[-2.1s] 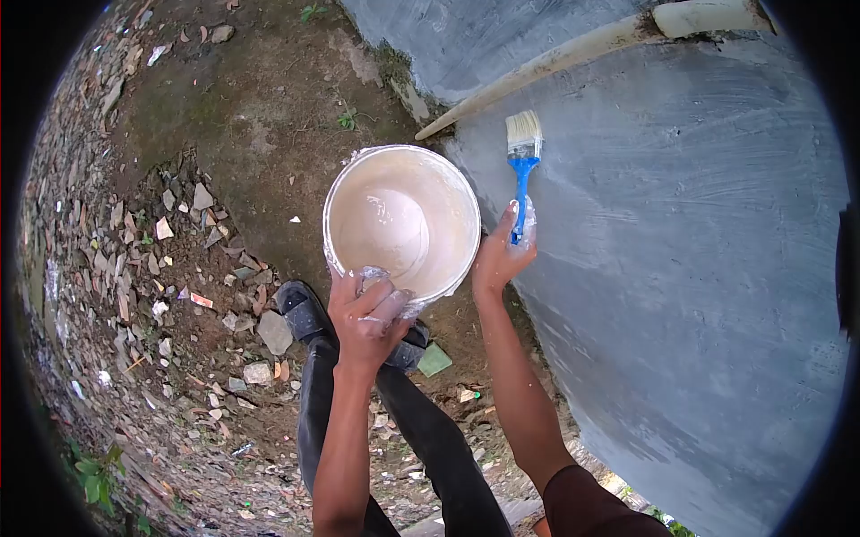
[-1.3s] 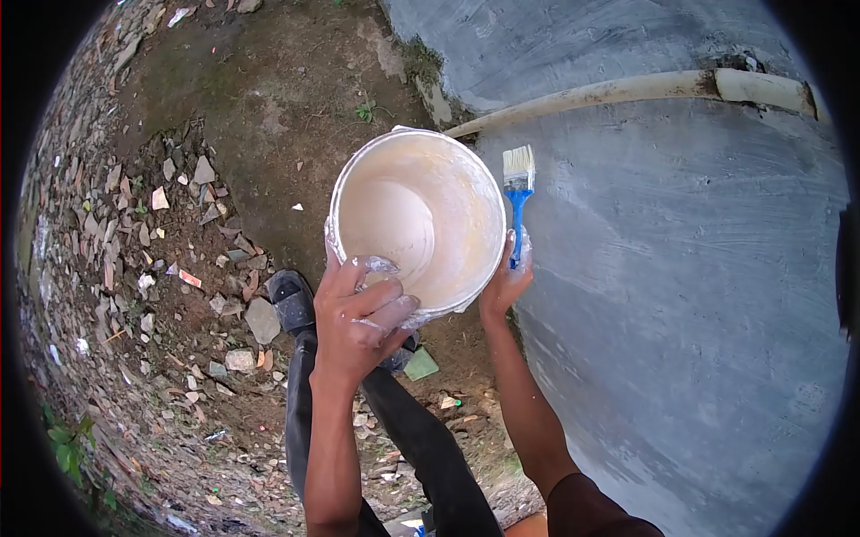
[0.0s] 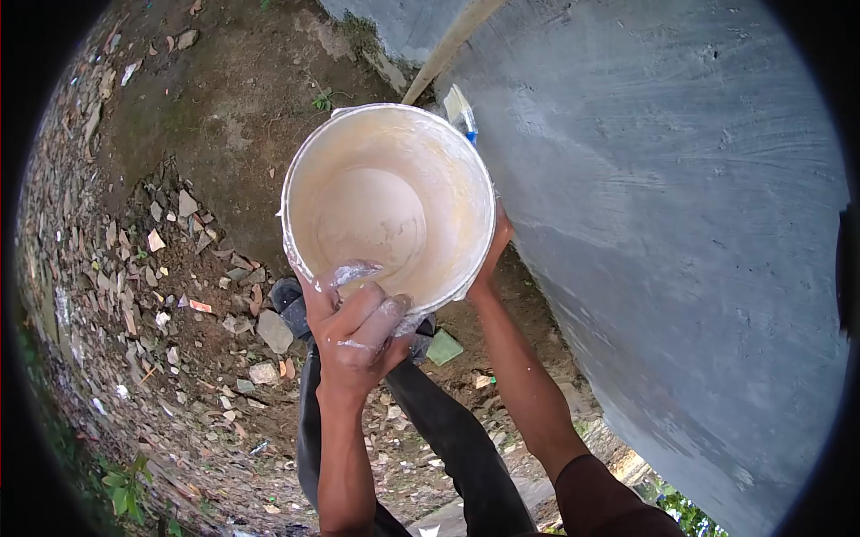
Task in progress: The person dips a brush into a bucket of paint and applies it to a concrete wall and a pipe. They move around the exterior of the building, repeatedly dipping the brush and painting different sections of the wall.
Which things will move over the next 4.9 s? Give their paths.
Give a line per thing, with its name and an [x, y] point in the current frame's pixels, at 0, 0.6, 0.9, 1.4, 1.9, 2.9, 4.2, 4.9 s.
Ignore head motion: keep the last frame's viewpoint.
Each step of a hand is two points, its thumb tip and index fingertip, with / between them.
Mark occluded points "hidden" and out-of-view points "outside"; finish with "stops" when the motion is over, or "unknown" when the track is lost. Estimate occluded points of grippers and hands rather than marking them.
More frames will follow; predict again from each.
white paint bucket: [388, 211] [394, 221] [415, 251] [453, 278] [467, 287] [434, 268] [371, 220] [364, 214]
blue-handled paintbrush: [469, 132] [490, 193] [551, 277] [466, 264] [487, 292] [420, 295] [469, 109] [474, 139]
left hand: [397, 322]/[400, 304] [402, 320]/[400, 306] [412, 347]/[419, 331] [441, 367]/[458, 356] [454, 375]/[472, 364] [440, 368]/[447, 358] [393, 315]/[386, 293] [385, 309]/[377, 287]
right hand: [468, 192]/[471, 187] [496, 237]/[498, 226] [594, 312]/[581, 324] [486, 281]/[495, 275] [510, 304]/[519, 299] [473, 289]/[464, 274] [474, 161]/[478, 154] [467, 186]/[470, 183]

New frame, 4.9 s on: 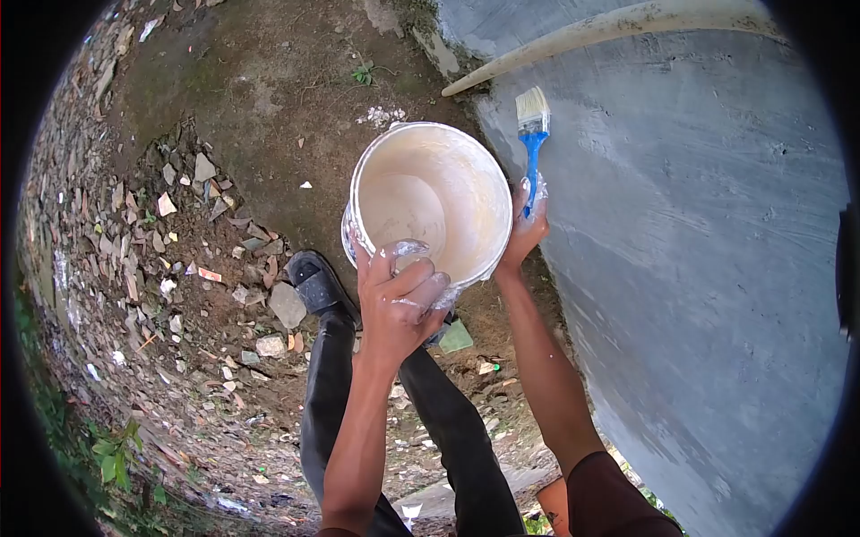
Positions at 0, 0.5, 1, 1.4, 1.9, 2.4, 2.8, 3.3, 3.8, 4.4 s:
white paint bucket: [430, 207] [424, 204] [428, 206] [434, 218] [435, 221] [431, 217] [434, 218] [424, 221] [426, 219] [437, 230]
blue-handled paintbrush: [533, 142] [538, 110] [540, 108] [540, 136] [544, 134] [526, 102] [545, 124] [529, 139] [538, 120] [574, 160]
left hand: [440, 304]/[440, 284] [432, 298]/[436, 276] [435, 302]/[438, 286] [438, 301]/[441, 292] [437, 303]/[439, 294] [434, 304]/[437, 292] [437, 303]/[438, 291] [432, 304]/[433, 292] [434, 303]/[432, 290] [436, 327]/[441, 311]
right hand: [521, 187]/[522, 184] [532, 162]/[537, 153] [529, 160]/[533, 151] [533, 190]/[543, 172] [537, 182]/[540, 170] [520, 130]/[528, 118] [543, 148]/[526, 146] [524, 160]/[512, 153] [526, 143]/[512, 147] [565, 196]/[541, 202]

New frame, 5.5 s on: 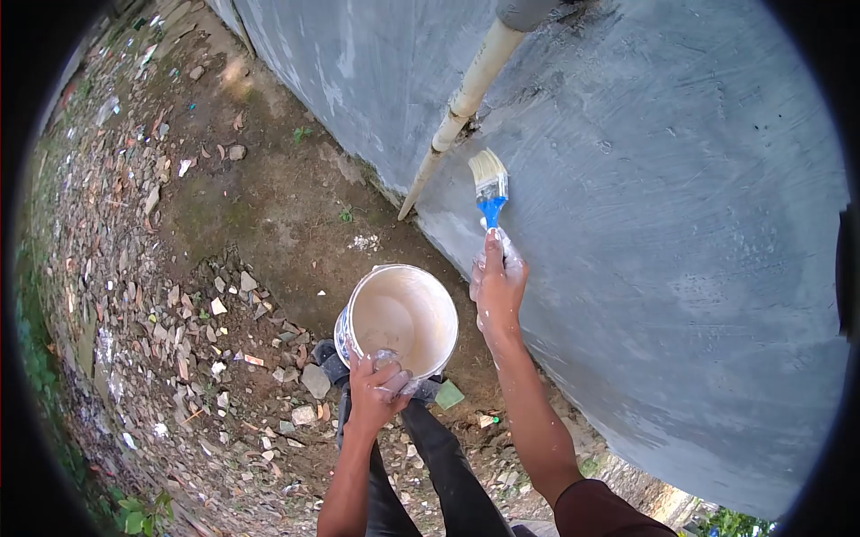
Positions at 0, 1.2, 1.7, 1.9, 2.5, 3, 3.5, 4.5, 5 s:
white paint bucket: [399, 324] [403, 377] [432, 499] outside outside hidden hidden hidden hidden
blue-handled paintbrush: [492, 209] [525, 330] [508, 536] outside outside hidden hidden hidden hidden
left hand: [406, 390]/[404, 377] [406, 455]/[410, 442] outside outside outside unknown
right hand: [493, 234]/[478, 249] [533, 361]/[516, 356] outside/[547, 525] outside outside unknown

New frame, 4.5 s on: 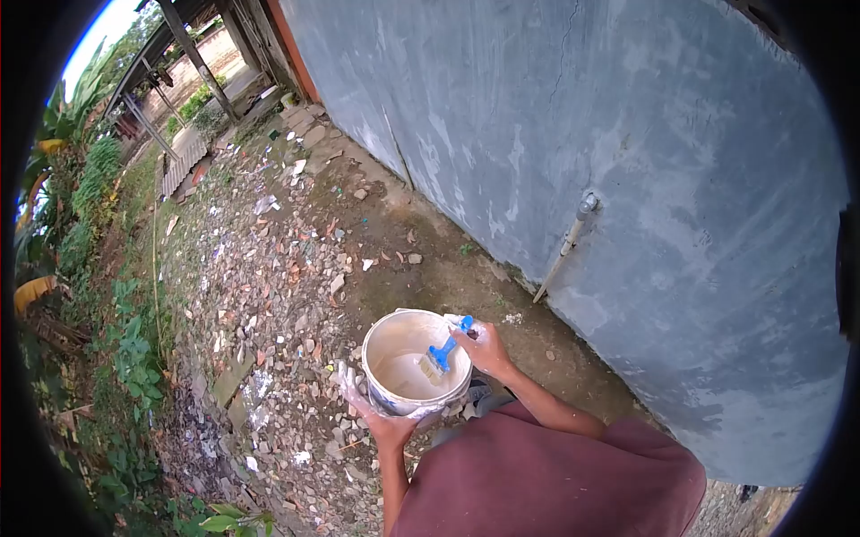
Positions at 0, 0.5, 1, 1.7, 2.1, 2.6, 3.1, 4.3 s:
white paint bucket: [417, 360] [385, 282] [385, 236] [400, 228] [402, 235] [397, 227] [420, 216] [473, 203]
blue-handled paintbrush: [443, 353] [410, 264] [370, 242] [395, 234] [412, 217] [408, 216] [466, 222] [622, 154]
left hand: [430, 402]/[351, 376] [361, 305]/[343, 287] [355, 228]/[359, 208] [377, 214]/[384, 198] [378, 220]/[380, 206] [373, 219]/[374, 205] [394, 200]/[387, 193] [443, 187]/[438, 181]
right hand: [450, 330]/[447, 325] [411, 261]/[414, 259] [373, 236]/[384, 230] [402, 213]/[406, 218] [411, 213]/[425, 211] [402, 229]/[408, 217] [490, 233]/[493, 235] [626, 172]/[629, 174]

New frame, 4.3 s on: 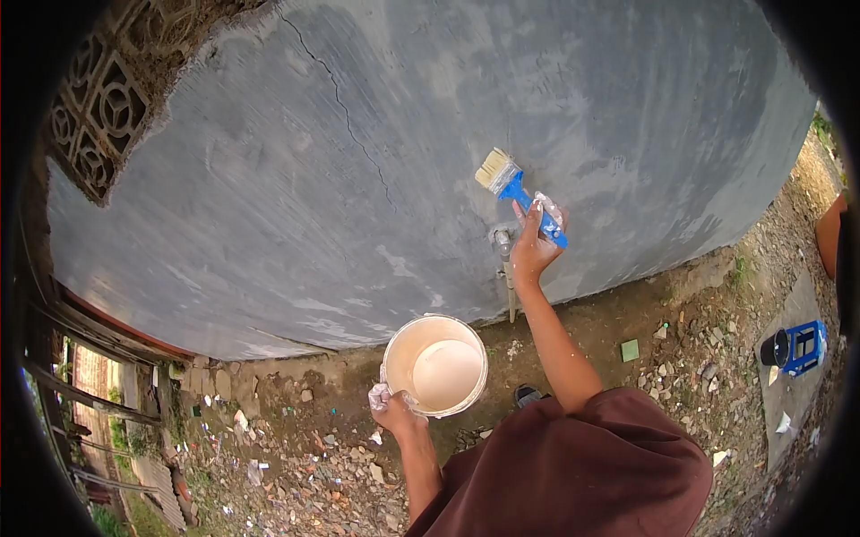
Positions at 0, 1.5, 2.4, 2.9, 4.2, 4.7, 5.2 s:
white paint bucket: [435, 365] [432, 385] [442, 382] [439, 381] [455, 358] [461, 382] [439, 418]
blue-handled paintbrush: [515, 191] [517, 160] [512, 178] [515, 181] [475, 356] [463, 373] [436, 411]
left hand: [398, 382]/[388, 384] [397, 401]/[386, 399] [405, 403]/[393, 398] [404, 402]/[392, 396] [418, 372]/[408, 364] [427, 398]/[415, 391] [410, 436]/[395, 424]
right hand: [536, 205]/[538, 203] [541, 173]/[546, 168] [533, 189]/[538, 185] [538, 188]/[540, 181] [478, 344]/[483, 337] [462, 384]/[466, 374] [434, 417]/[440, 408]

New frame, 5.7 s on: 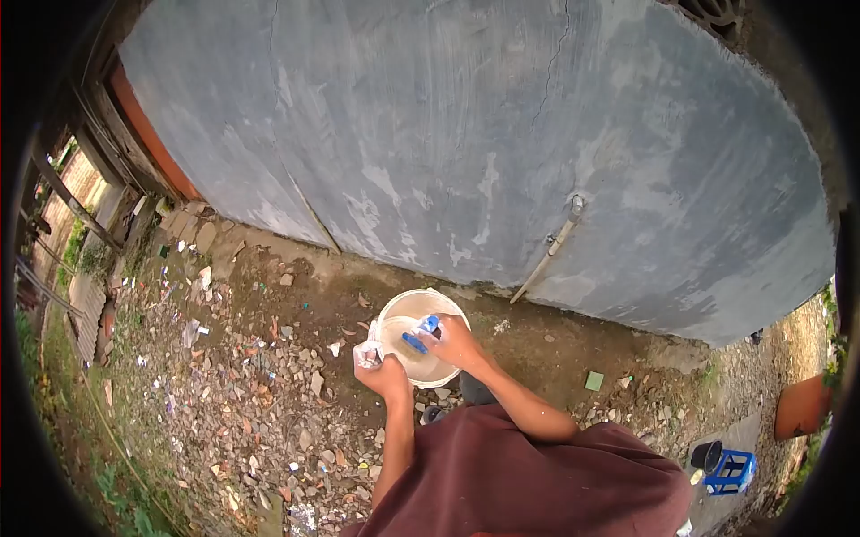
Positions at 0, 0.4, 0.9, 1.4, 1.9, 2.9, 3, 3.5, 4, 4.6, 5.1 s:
white paint bucket: [422, 337] [365, 345] [303, 308] [245, 277] [191, 254] [183, 195] [184, 193] [176, 191] [213, 232] [225, 235] [228, 237]
blue-handled paintbrush: [419, 338] [363, 357] [296, 307] [235, 267] [196, 233] [208, 193] [204, 191] [198, 213] [245, 238] [270, 239] [261, 216]
left hand: [391, 353]/[378, 342] [342, 367]/[327, 357] [279, 324]/[269, 320] [225, 293]/[214, 291] [174, 261]/[169, 260] [177, 189]/[175, 185] [182, 185]/[180, 181] [179, 179]/[180, 174] [214, 219]/[217, 219] [225, 227]/[227, 227] [229, 229]/[232, 230]
right hand: [421, 334]/[429, 330] [362, 342]/[362, 340] [291, 299]/[297, 303] [233, 262]/[239, 261] [207, 222]/[208, 225] [211, 193]/[211, 194] [207, 193]/[207, 193] [193, 221]/[196, 219] [241, 243]/[244, 245] [270, 241]/[271, 241] [260, 220]/[262, 220]

